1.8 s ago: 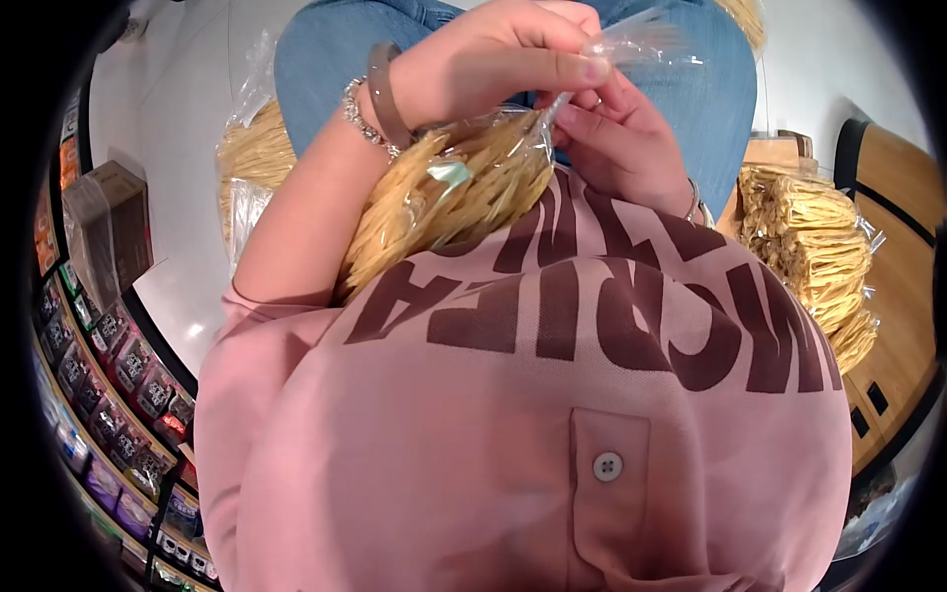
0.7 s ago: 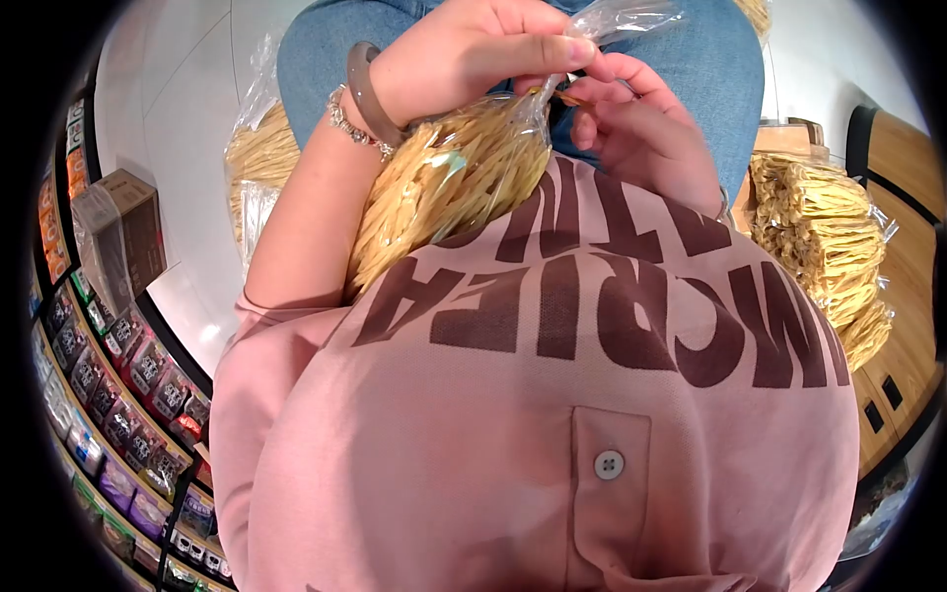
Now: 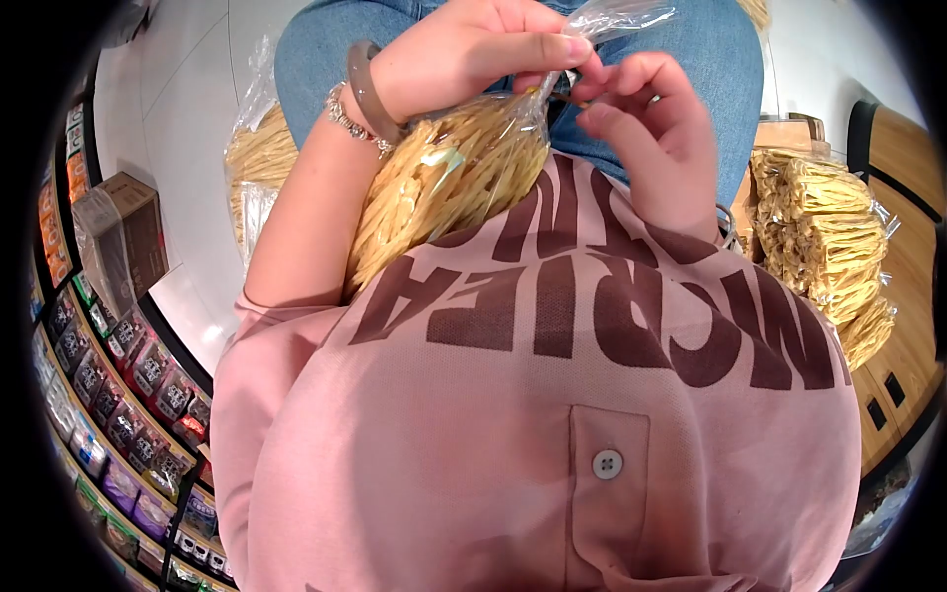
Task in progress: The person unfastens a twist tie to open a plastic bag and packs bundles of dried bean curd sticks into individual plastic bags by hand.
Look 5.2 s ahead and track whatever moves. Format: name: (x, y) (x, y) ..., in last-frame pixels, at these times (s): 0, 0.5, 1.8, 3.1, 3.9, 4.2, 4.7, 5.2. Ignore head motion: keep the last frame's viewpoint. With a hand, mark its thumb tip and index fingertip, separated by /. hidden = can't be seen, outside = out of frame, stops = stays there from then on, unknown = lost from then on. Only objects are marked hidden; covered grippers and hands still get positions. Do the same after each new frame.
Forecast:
right hand: (593, 101)/(610, 76) (534, 127)/(519, 108) (573, 111)/(577, 116) (580, 102)/(588, 107) (557, 89)/(560, 94) (599, 95)/(601, 82) (567, 108)/(559, 94) (559, 134)/(565, 110)

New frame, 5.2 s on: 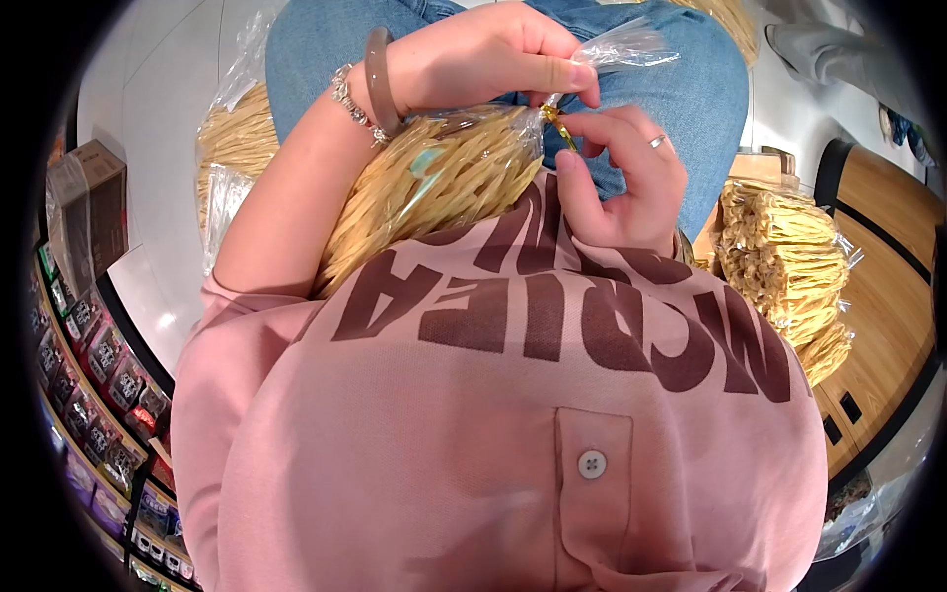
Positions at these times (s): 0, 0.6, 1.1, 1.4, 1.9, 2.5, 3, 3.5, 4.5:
left hand: (592, 82)/(577, 108) (595, 82)/(581, 105) (599, 89)/(584, 106) (599, 88)/(582, 99) (599, 85)/(585, 102) (596, 92)/(586, 105) (589, 92)/(589, 101) (604, 103)/(596, 109) (607, 100)/(598, 113)
right hand: (558, 152)/(569, 131) (563, 143)/(557, 122) (570, 135)/(554, 122) (572, 133)/(552, 112) (569, 134)/(546, 107) (562, 129)/(548, 113) (559, 127)/(550, 143) (567, 110)/(565, 137) (567, 121)/(549, 120)

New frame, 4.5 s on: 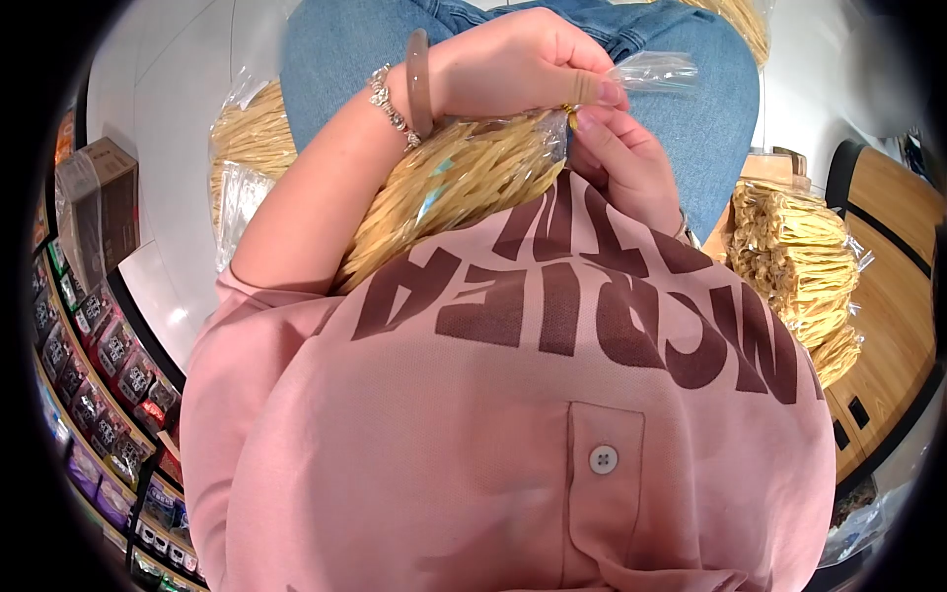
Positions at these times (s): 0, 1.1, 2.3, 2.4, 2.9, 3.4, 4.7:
clear bag of dried bean curd sticks: (450, 181) (452, 173) (453, 185) (459, 188) (457, 205) (454, 209) (465, 199)
gold twist tie: (571, 111) (561, 101) (563, 103) (578, 118) hidden hidden (608, 139)
left hand: (618, 100)/(610, 113) (621, 82)/(601, 102) (604, 75)/(593, 105) (607, 81)/(595, 109) (610, 84)/(604, 107) (618, 87)/(626, 109) (609, 133)/(614, 144)
right hand: (579, 120)/(562, 119) (561, 112)/(558, 106) (609, 108)/(591, 93) (607, 117)/(586, 101) (604, 117)/(592, 106) (615, 131)/(588, 112) (639, 131)/(619, 120)

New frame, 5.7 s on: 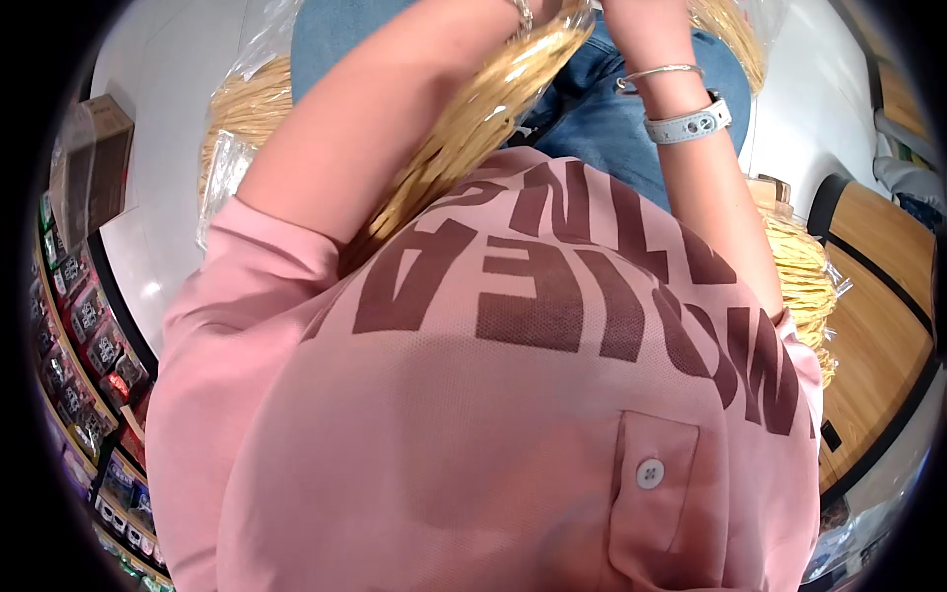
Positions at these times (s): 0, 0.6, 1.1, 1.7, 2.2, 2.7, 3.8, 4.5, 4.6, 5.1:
clear bag of dried bean curd sticks: (466, 126) (495, 150) stops
gold twist tie: hidden (624, 75) (604, 83) (601, 91) (607, 82) (600, 78) (608, 83) (599, 83) stops
left hand: outside (645, 54)/(608, 56) (639, 55)/(605, 62) (643, 60)/(608, 68) (637, 52)/(607, 63) (632, 51)/(606, 63) (637, 54)/(606, 66) stops
right hand: (592, 8)/(590, 22) (625, 79)/(624, 78) (615, 92)/(619, 81) (605, 93)/(606, 102) (618, 84)/(614, 97) (609, 86)/(612, 78) (618, 94)/(617, 86) (603, 92)/(614, 101) (605, 94)/(614, 105) (612, 85)/(611, 105)

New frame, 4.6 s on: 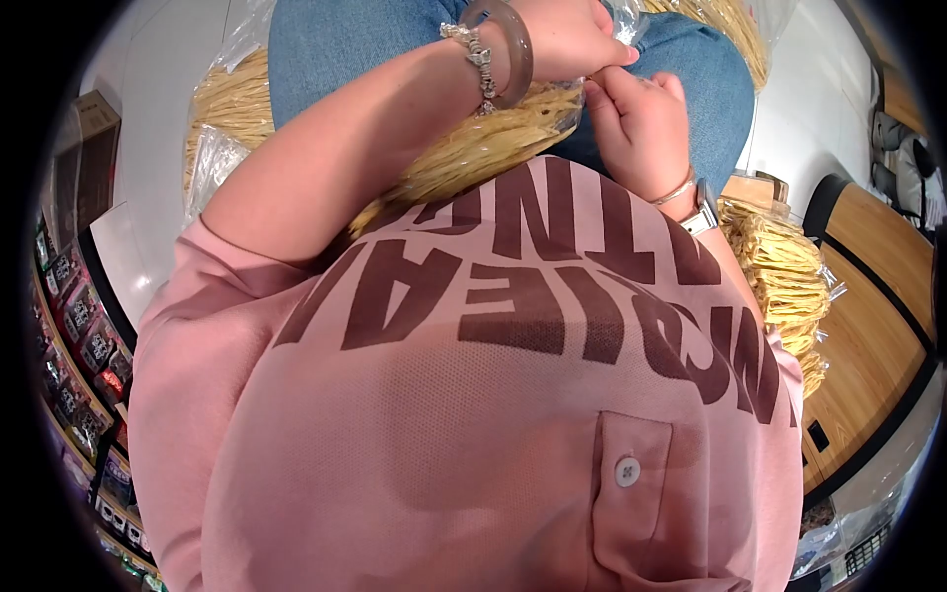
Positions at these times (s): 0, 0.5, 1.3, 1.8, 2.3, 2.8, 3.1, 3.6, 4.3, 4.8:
clear bag of dried bean curd sticks: (471, 152) (470, 155) (471, 156) (468, 154) (467, 152) (468, 146) (440, 143) (525, 119) (772, 210) (804, 366)
gold twist tie: (586, 80) (588, 77) (588, 79) (591, 84) (587, 75) (593, 68) (620, 76) hidden hidden hidden
left hand: (633, 55)/(598, 63) (632, 55)/(598, 62) (629, 56)/(596, 64) (633, 56)/(598, 63) (642, 42)/(603, 54) outside/(606, 9) (549, 3)/(545, 10) (423, 147)/(468, 71) (704, 156)/(728, 104) (535, 85)/(534, 76)
right hand: (592, 89)/(602, 102) (600, 80)/(598, 102) (590, 85)/(595, 90) (608, 84)/(584, 92) (598, 87)/(577, 73) (609, 55)/(591, 54) (654, 68)/(625, 56) (745, 47)/(726, 43) (857, 193)/(828, 136) (837, 359)/(823, 356)

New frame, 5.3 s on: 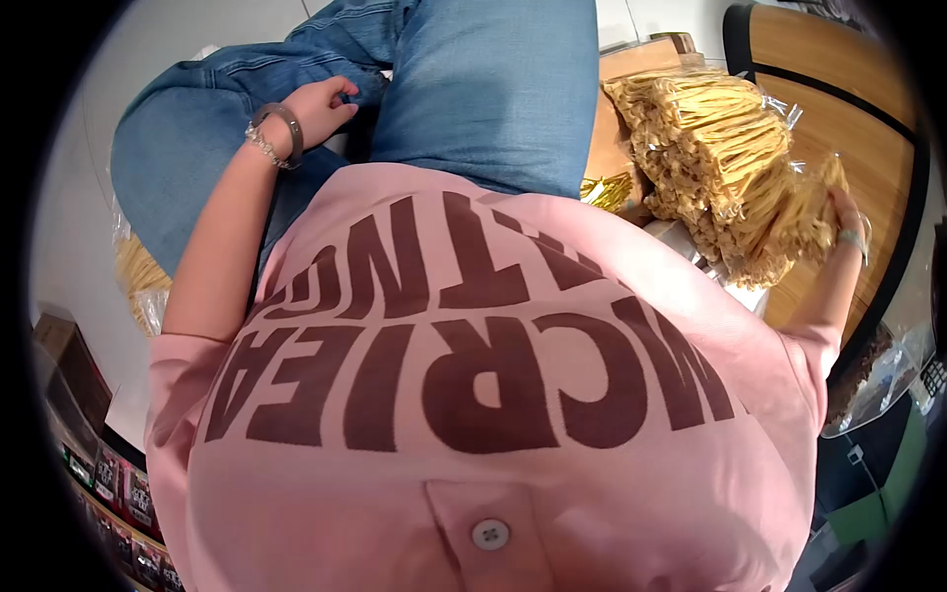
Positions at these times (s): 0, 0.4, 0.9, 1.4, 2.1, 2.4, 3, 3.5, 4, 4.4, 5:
clear bag of dried bean curd sticks: (799, 215) (774, 208) (771, 204) (778, 214) (772, 212) (797, 204) stops
empty clear plastic bag: hidden hidden hidden hidden hidden hidden (170, 347) (170, 347) (167, 345) (109, 292) (199, 114)
left hand: (348, 109)/(350, 94) (347, 108)/(352, 94) (348, 108)/(353, 93) (346, 108)/(353, 93) (349, 109)/(352, 93) (355, 118)/(335, 130) (193, 172)/(200, 153) (195, 295)/(180, 320) (194, 285)/(182, 286) (125, 256)/(124, 249) (333, 100)/(335, 72)
right hand: (821, 172)/(818, 182) (782, 144)/(790, 159) (783, 136)/(785, 161) (783, 158)/(785, 175) (794, 132)/(811, 148) outside outside outside outside outside (332, 62)/(338, 60)

